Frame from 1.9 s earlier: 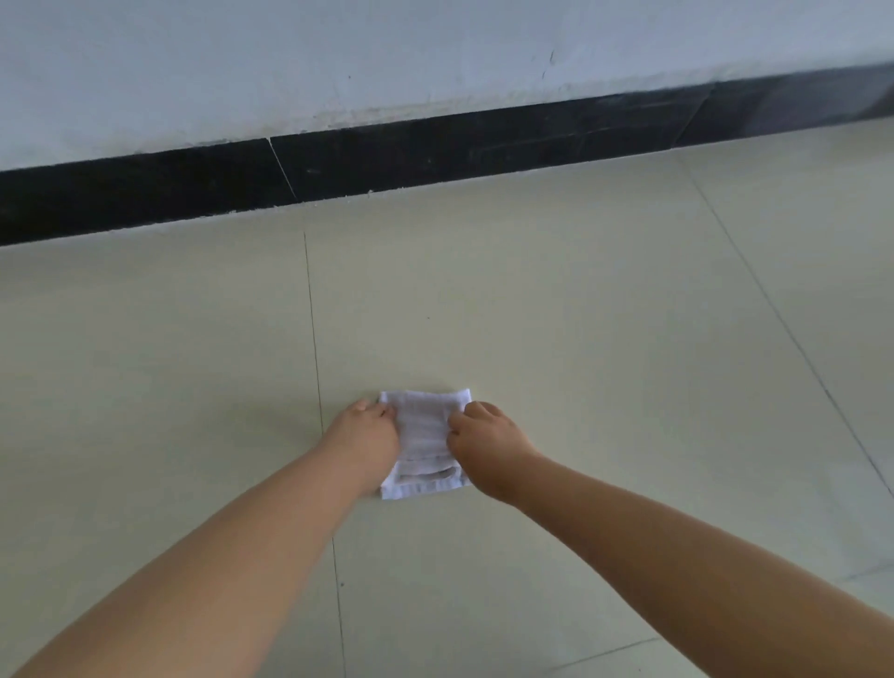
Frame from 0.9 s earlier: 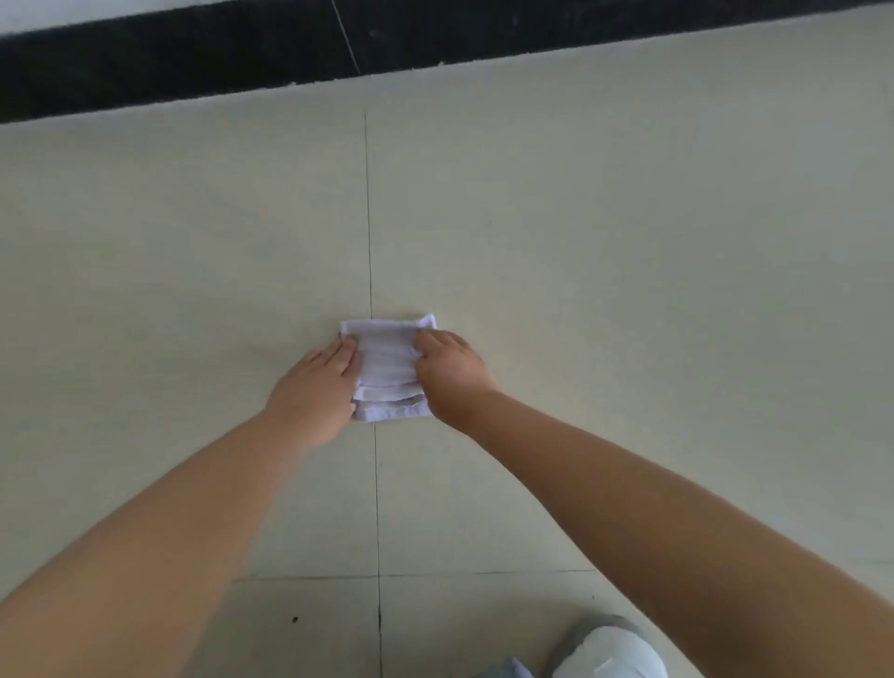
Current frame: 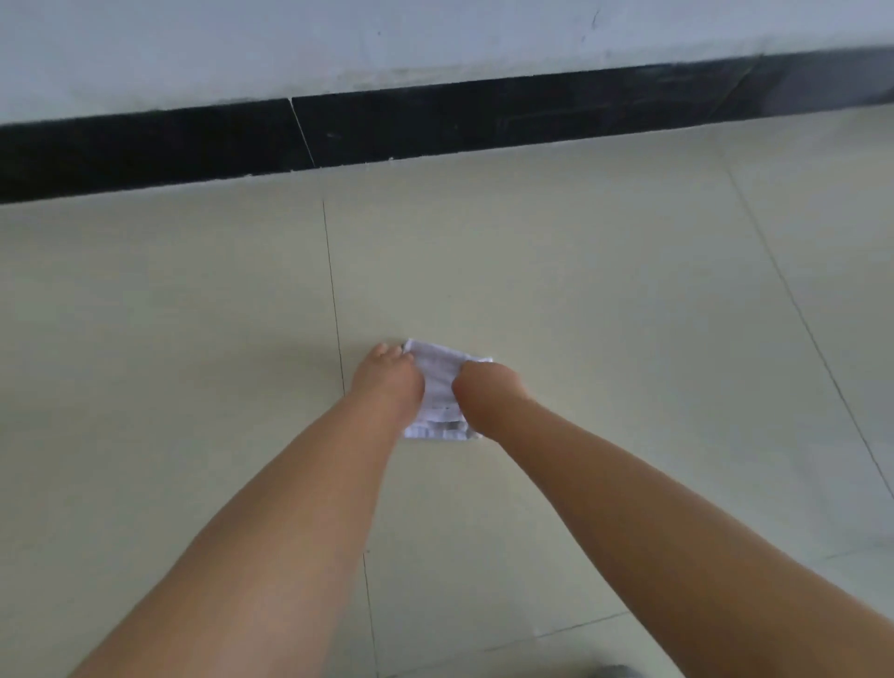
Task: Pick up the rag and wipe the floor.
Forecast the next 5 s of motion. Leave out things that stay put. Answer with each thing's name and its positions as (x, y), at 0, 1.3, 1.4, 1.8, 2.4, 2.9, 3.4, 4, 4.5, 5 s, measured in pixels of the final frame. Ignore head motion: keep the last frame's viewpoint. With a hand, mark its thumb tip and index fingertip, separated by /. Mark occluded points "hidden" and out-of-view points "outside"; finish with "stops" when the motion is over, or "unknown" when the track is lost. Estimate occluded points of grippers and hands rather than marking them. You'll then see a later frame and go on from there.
folded white rag: (440, 393) (450, 421) (480, 421) (657, 375) (624, 295) (676, 291) (620, 386) (542, 281) (787, 335) (648, 389)
left hand: (409, 388)/(410, 357) (415, 424)/(419, 399) (443, 417)/(448, 392) (635, 379)/(645, 345) (616, 276)/(603, 264) (671, 295)/(664, 262) (602, 413)/(570, 411) (538, 288)/(516, 263) (780, 341)/(775, 310) (649, 427)/(612, 405)
right hand: (473, 410)/(466, 387) (492, 439)/(492, 437) (528, 436)/(530, 435) (700, 377)/(681, 366) (647, 298)/(640, 266) (708, 293)/(698, 265) (666, 412)/(645, 398) (579, 274)/(560, 254) (822, 350)/(809, 329) (679, 395)/(664, 352)

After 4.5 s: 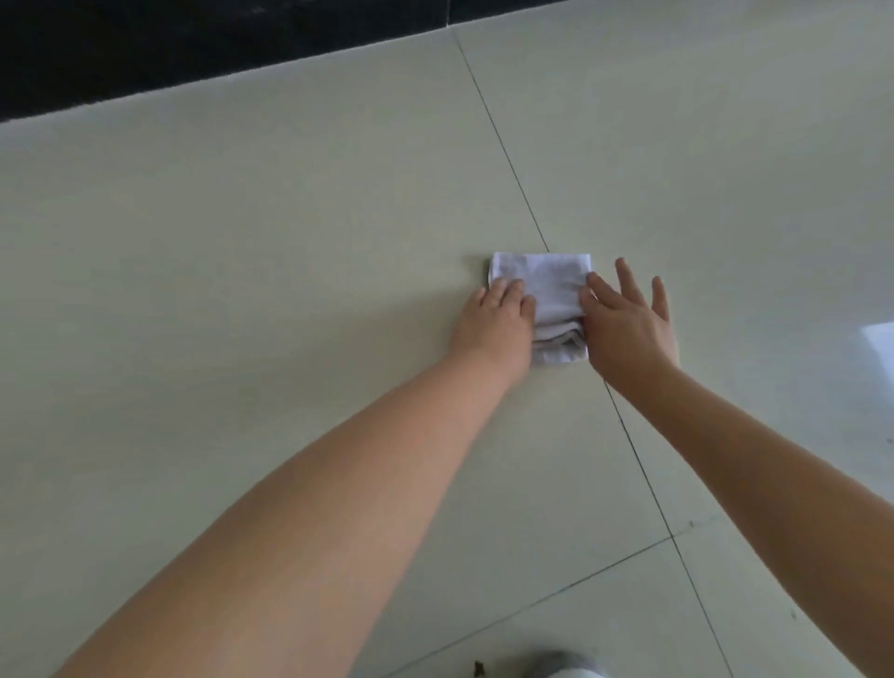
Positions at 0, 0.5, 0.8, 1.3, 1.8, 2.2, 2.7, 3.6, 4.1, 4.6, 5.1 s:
folded white rag: (546, 306) (356, 415) (474, 415) (399, 549) (386, 336) (388, 329) (389, 328) (386, 333) (501, 245) (608, 268) (608, 162)
left hand: (526, 321)/(530, 277) (338, 475)/(324, 438) (444, 434)/(452, 381) (344, 607)/(351, 558) (369, 365)/(362, 305) (366, 353)/(363, 300) (350, 340)/(366, 296) (348, 349)/(360, 298) (487, 265)/(473, 226) (606, 278)/(584, 233) (610, 181)/(585, 143)
right hand: (584, 321)/(581, 292) (396, 416)/(384, 358) (531, 428)/(513, 386) (469, 594)/(456, 544) (427, 339)/(423, 302) (422, 326)/(414, 279) (442, 352)/(438, 299) (432, 327)/(422, 321) (546, 218)/(526, 208) (665, 289)/(642, 287) (651, 148)/(621, 149)

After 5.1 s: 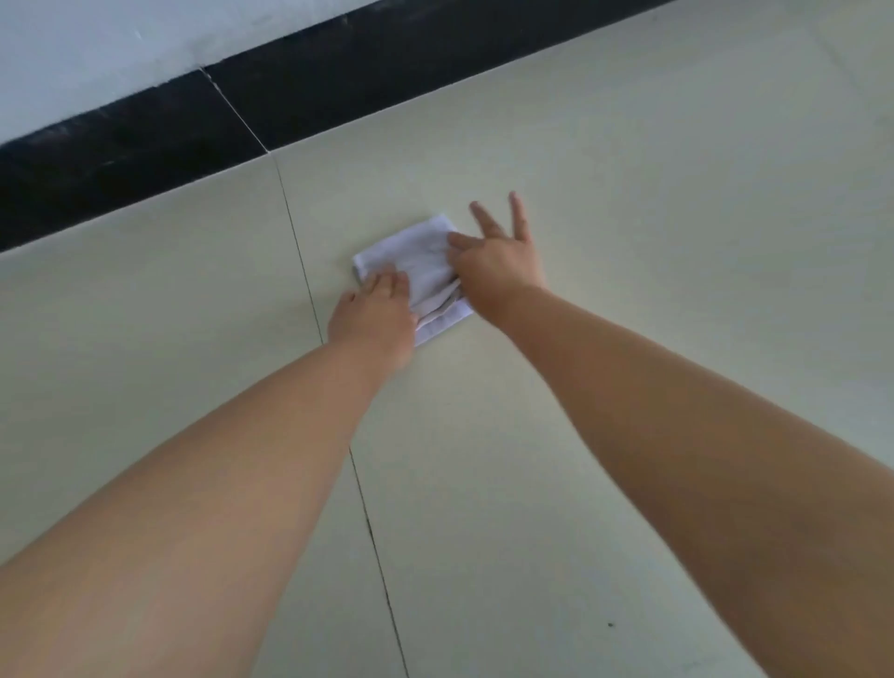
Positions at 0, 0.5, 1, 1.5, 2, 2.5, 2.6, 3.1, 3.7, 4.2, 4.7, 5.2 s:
folded white rag: (418, 280) (513, 345) (350, 258) (541, 270) (384, 488) (619, 417) (566, 366) (360, 456) (677, 489) (521, 349) (524, 346) (523, 340)
left hand: (410, 304)/(394, 260) (483, 377)/(476, 350) (345, 289)/(327, 251) (523, 289)/(519, 244) (358, 549)/(355, 496) (592, 438)/(591, 385) (542, 389)/(539, 334) (333, 515)/(322, 478) (638, 525)/(637, 464) (502, 384)/(490, 326) (494, 364)/(493, 324) (493, 361)/(494, 316)
right hand: (460, 263)/(444, 259) (565, 366)/(553, 354) (393, 242)/(371, 221) (599, 275)/(577, 247) (449, 523)/(439, 479) (683, 433)/(659, 388) (623, 376)/(603, 326) (418, 463)/(389, 408) (744, 503)/(716, 447) (578, 352)/(561, 303) (563, 351)/(560, 297) (563, 341)/(552, 286)

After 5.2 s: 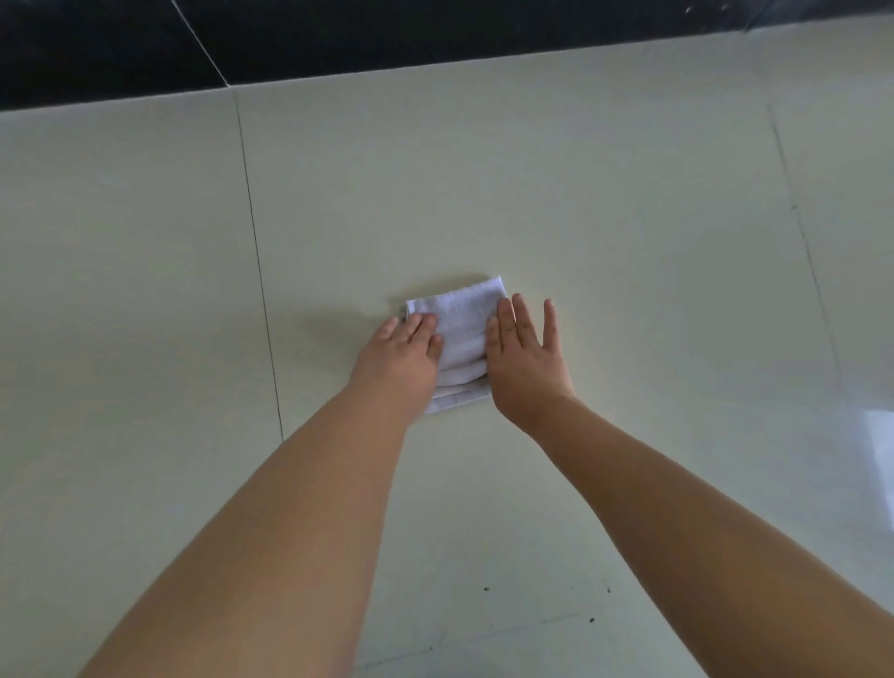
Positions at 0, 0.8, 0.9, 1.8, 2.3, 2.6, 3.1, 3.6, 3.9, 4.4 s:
folded white rag: (460, 344) (464, 334) (472, 317) (739, 302) (652, 375) (798, 346) (617, 368) (793, 397) (673, 418) (876, 418)
left hand: (429, 361)/(438, 315) (451, 364)/(446, 307) (462, 346)/(453, 292) (717, 328)/(710, 280) (625, 414)/(586, 382) (773, 362)/(776, 313) (590, 420)/(557, 382) (773, 425)/(779, 374) (648, 473)/(610, 428) (848, 439)/(855, 392)
right hand: (495, 352)/(496, 298) (509, 350)/(499, 292) (515, 329)/(504, 273) (787, 321)/(785, 272) (715, 429)/(690, 396) (844, 363)/(841, 323) (653, 388)/(655, 332) (842, 410)/(837, 363) (721, 434)/(716, 376) outside

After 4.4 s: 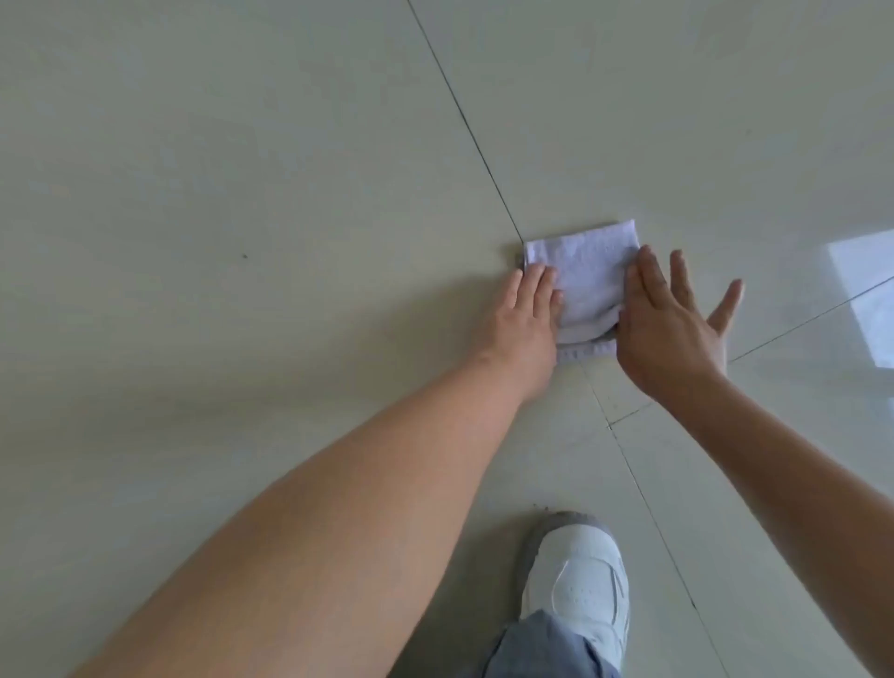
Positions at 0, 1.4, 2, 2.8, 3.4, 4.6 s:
folded white rag: (585, 289) (469, 185) (449, 114) (729, 193) (681, 288) (674, 166)
left hand: (553, 324)/(561, 265) (434, 223)/(441, 206) (425, 155)/(422, 106) (686, 216)/(673, 212) (628, 360)/(620, 299) (641, 214)/(622, 194)
right hand: (638, 310)/(639, 252) (523, 183)/(509, 133) (500, 121)/(476, 76) (763, 222)/(749, 232) (743, 301)/(702, 282) (725, 171)/(702, 138)

